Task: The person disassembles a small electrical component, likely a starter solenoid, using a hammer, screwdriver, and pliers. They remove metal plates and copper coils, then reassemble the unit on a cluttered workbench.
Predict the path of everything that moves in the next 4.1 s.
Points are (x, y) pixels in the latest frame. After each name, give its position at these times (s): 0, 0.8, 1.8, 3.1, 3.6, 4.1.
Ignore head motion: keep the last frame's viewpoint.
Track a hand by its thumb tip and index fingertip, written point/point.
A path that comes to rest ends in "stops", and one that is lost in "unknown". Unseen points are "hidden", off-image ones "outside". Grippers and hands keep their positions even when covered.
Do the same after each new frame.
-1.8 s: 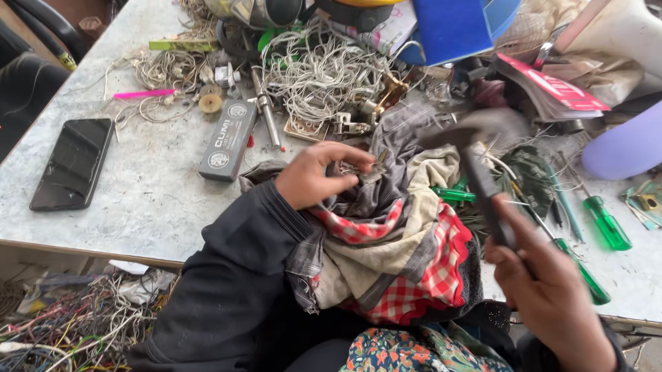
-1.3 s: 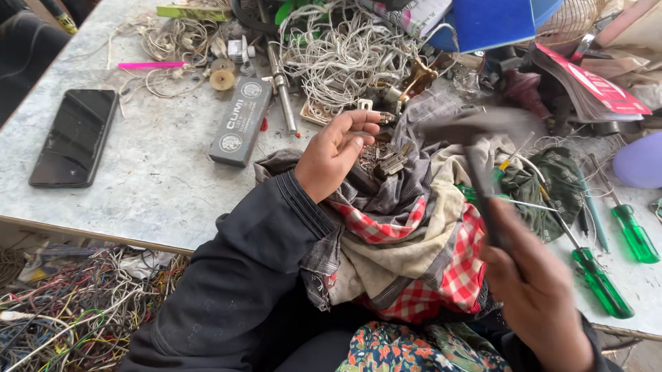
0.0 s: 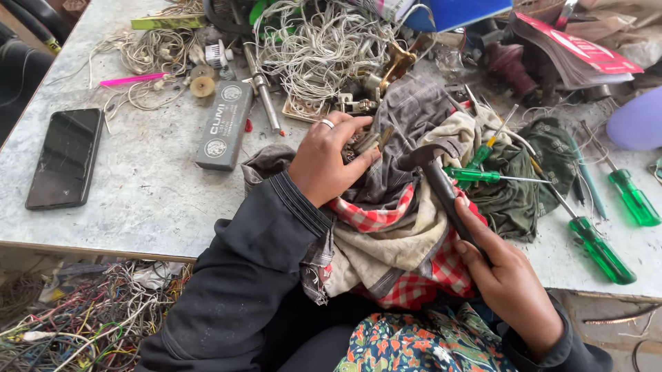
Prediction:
claw hammer with dark handle: (447, 196) (533, 169) (448, 181) (427, 186) (453, 156) hidden
small transformer with copper coil: (369, 145) (363, 142) (360, 136) (350, 133) (368, 138) (389, 127)
left hand: (375, 157)/(370, 125) (364, 155)/(354, 131) (368, 148)/(364, 126) (353, 140)/(345, 121) (374, 148)/(372, 128) (383, 116)/(390, 109)
right hand: (462, 251)/(465, 208) (517, 244)/(543, 187) (454, 236)/(460, 187) (450, 236)/(443, 188) (456, 193)/(449, 150) (398, 150)/(398, 111)

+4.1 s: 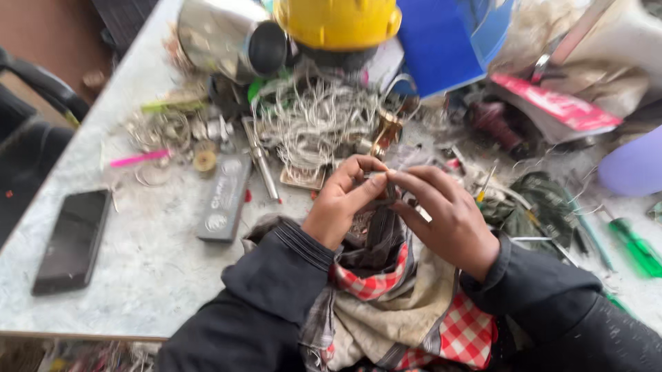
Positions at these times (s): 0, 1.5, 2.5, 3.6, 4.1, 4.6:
small transformer with copper coil: (385, 184) (386, 198) (384, 199) (389, 208) (369, 196) (364, 188)
left hand: (378, 174)/(384, 166) (387, 212)/(378, 165) (376, 206)/(374, 183) (392, 230)/(374, 206) (374, 212)/(369, 173) (362, 201)/(359, 164)
right hand: (395, 206)/(392, 171) (400, 215)/(394, 181) (398, 220)/(398, 181) (406, 221)/(400, 195) (454, 188)/(448, 176) (462, 209)/(490, 210)

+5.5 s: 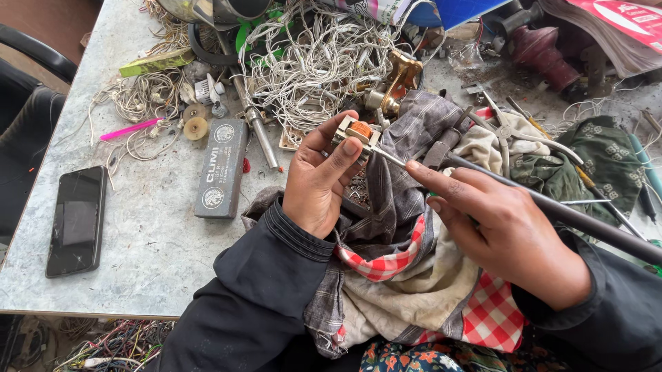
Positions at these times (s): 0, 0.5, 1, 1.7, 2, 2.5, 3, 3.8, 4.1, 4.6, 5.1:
small transformer with copper coil: (357, 136) (355, 142) (344, 138) (350, 146) (403, 198) (354, 148) (363, 149) (380, 168) (394, 182) (400, 183) (407, 186)
green screwdriver with yellow collar: (419, 174) (415, 175) (405, 177) (419, 191) (483, 152) (414, 193) (406, 189) (465, 170) (458, 185) stops
left hand: (353, 143)/(353, 116) (369, 162)/(340, 130) (347, 153)/(333, 124) (365, 164)/(334, 129) (408, 221)/(414, 181) (365, 168)/(340, 132) (372, 167)/(338, 143) (378, 190)/(373, 141) (387, 199)/(385, 156) (395, 205)/(397, 161) (404, 208)/(409, 166)
right hand: (437, 211)/(410, 161) (422, 209)/(400, 160) (409, 205)/(395, 157) (435, 187)/(396, 163) (481, 175)/(462, 125) (421, 221)/(395, 171) (413, 217)/(390, 168) (458, 193)/(456, 158) (413, 218)/(423, 176) (417, 209)/(422, 173) (424, 200)/(428, 173)

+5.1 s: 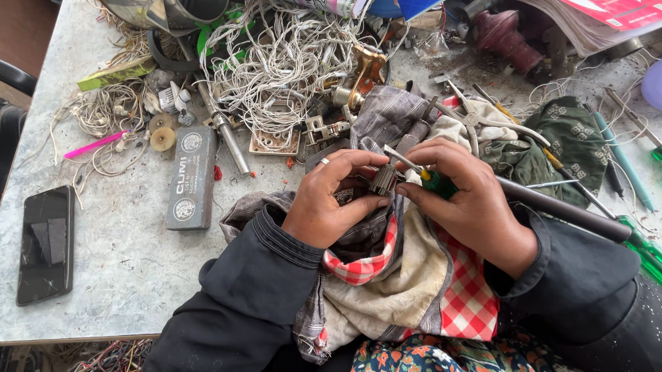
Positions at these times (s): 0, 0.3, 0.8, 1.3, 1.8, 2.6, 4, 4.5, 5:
green screwdriver with yellow collar: (428, 178) (424, 176) (422, 176) (423, 171) (415, 184) (417, 180) stops
left hand: (383, 202)/(385, 160) (384, 202)/(388, 160) (385, 200)/(389, 160) (389, 201)/(397, 157) (386, 195)/(391, 155) (391, 202)/(384, 159) (388, 202)/(385, 156) (384, 201)/(381, 155) (373, 189)/(381, 152)
right hand: (403, 193)/(404, 165) (404, 190)/(405, 165) (406, 194)/(413, 170) (408, 189)/(411, 171) (403, 204)/(406, 180) (404, 194)/(407, 168) (407, 196)/(404, 163) (405, 190)/(397, 161) (397, 181)/(392, 162)

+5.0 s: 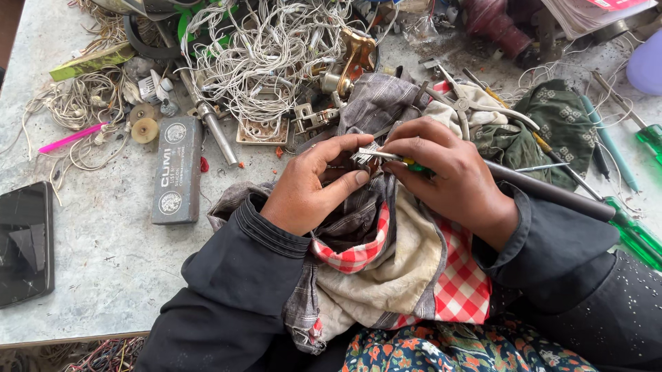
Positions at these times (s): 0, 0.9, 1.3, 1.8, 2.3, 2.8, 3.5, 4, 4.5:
claw hammer with dark handle: (499, 172) (462, 157) (465, 117) (425, 137) (446, 122) (415, 132) (412, 133) (421, 134) (427, 153)
small transformer with copper coil: (368, 159) (350, 146) (348, 140) (353, 140) (340, 137) (332, 133) (331, 135) (331, 134) (334, 131)
green screwdriver with yellow collar: (412, 163) (475, 126) stops
left hand: (364, 179)/(371, 141) (353, 155)/(349, 130) (346, 145)/(340, 122) (344, 143)/(342, 121) (331, 141)/(333, 119) (321, 137)/(325, 117) (314, 138)/(319, 119) (323, 139)/(324, 120) (323, 136)/(324, 118)
right hand: (388, 169)/(383, 150) (443, 162)/(449, 135) (465, 133)/(460, 97) (418, 154)/(400, 120) (433, 135)/(429, 115) (414, 145)/(400, 128) (399, 145)/(369, 117) (406, 154)/(396, 119) (416, 169)/(410, 148)

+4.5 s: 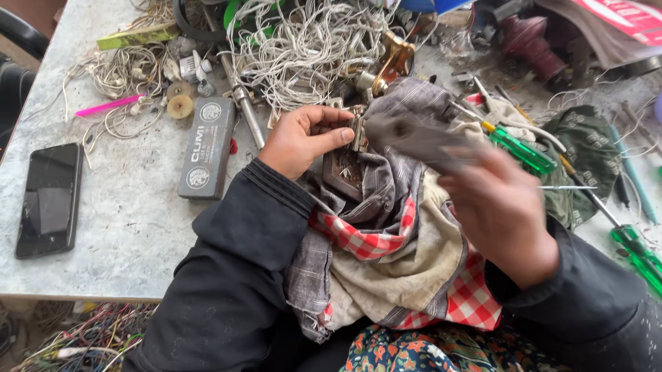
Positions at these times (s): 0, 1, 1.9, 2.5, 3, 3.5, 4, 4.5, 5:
claw hammer with dark handle: (455, 160) (454, 142) (507, 167) (507, 167) (507, 167) (507, 167) (500, 164) (502, 136) (476, 148)
small transformer with copper coil: (357, 132) (352, 134) (390, 168) (386, 163) (380, 158) (383, 163) (354, 146) (367, 138) (373, 140)
left hand: (346, 136)/(349, 119) (361, 141)/(349, 122) (388, 192)/(384, 152) (384, 177)/(387, 149) (370, 159)/(376, 133) (378, 177)/(381, 146) (355, 138)/(343, 118) (363, 153)/(364, 115) (365, 162)/(378, 118)
right hand: (439, 176)/(437, 154) (433, 156)/(428, 117) (399, 188)/(408, 173) (413, 176)/(410, 172) (389, 200)/(398, 146) (391, 194)/(397, 158) (451, 150)/(449, 126) (479, 137)/(485, 115) (464, 168)/(461, 137)

